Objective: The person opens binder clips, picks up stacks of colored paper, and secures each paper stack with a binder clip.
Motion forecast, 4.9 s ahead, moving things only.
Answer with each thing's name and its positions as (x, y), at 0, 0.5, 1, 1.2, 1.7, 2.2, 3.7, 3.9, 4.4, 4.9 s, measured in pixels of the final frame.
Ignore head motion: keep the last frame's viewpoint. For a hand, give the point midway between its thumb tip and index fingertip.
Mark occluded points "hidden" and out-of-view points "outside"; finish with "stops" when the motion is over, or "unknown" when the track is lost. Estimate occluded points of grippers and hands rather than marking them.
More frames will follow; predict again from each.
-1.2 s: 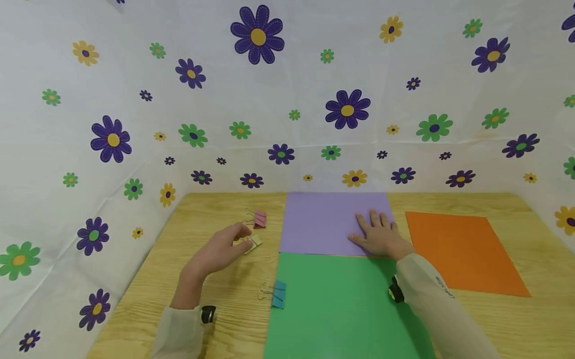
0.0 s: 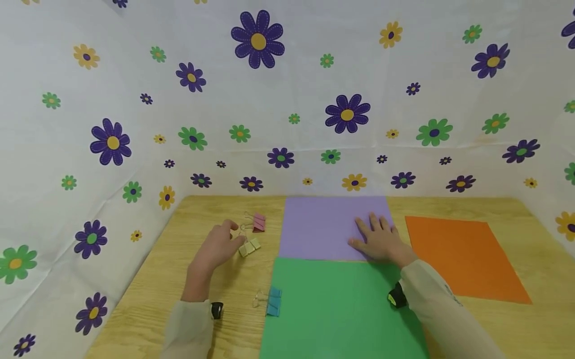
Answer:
yellow binder clip: (250, 246) (249, 248) (245, 254) (243, 255) (234, 251) (236, 249) (242, 237) (243, 237) (237, 226) (242, 223)
left hand: (235, 229) (236, 237) (230, 239) (228, 240) (216, 240) (218, 240) (226, 234) (227, 234) (222, 227) (225, 221)

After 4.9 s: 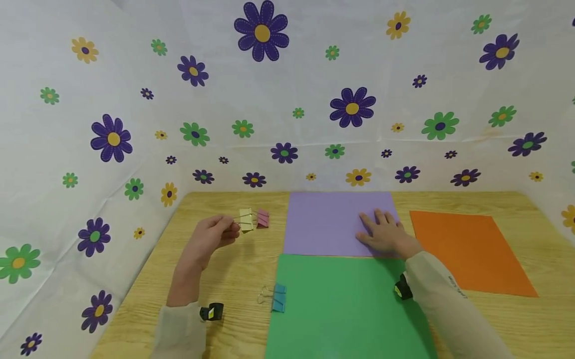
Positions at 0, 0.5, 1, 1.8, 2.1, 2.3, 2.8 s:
right hand: (347, 221) (345, 222) (350, 223) (358, 224) (361, 225) (361, 225) (364, 220)

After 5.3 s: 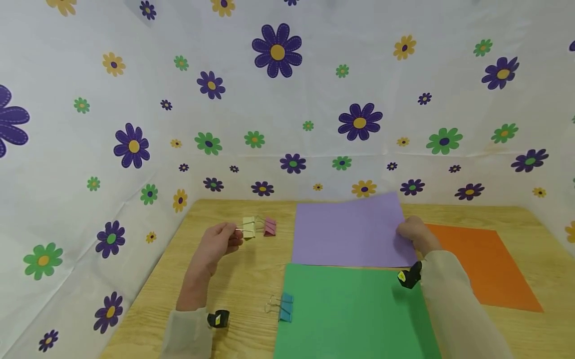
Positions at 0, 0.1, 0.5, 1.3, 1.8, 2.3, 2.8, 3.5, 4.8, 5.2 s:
yellow binder clip: (249, 227) (248, 226) (247, 226) (247, 227) (247, 234) (251, 239) (251, 236) (254, 228) stops
purple paper stack: hidden (351, 233) (355, 228) (357, 228) stops

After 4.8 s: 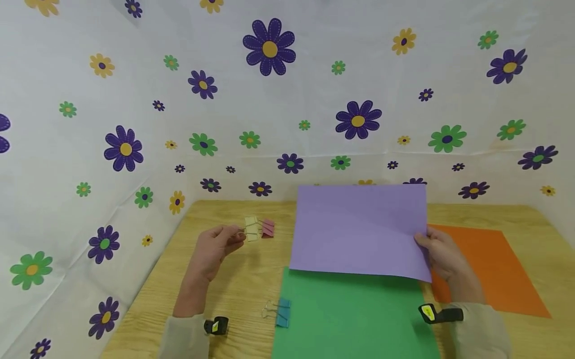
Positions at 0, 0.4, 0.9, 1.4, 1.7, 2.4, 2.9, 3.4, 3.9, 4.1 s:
right hand: (395, 226) (395, 226) (394, 222) (395, 220) (397, 220) (399, 220) stops

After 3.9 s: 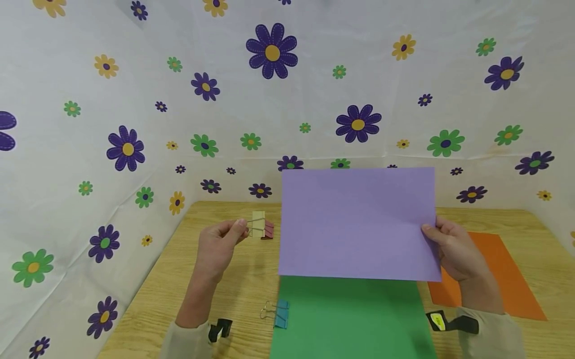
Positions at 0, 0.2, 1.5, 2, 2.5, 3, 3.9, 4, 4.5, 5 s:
yellow binder clip: (259, 224) (259, 224) (261, 221) (267, 222) (270, 223) stops
left hand: (239, 222) (240, 223) (242, 220) (247, 222) (250, 223) stops

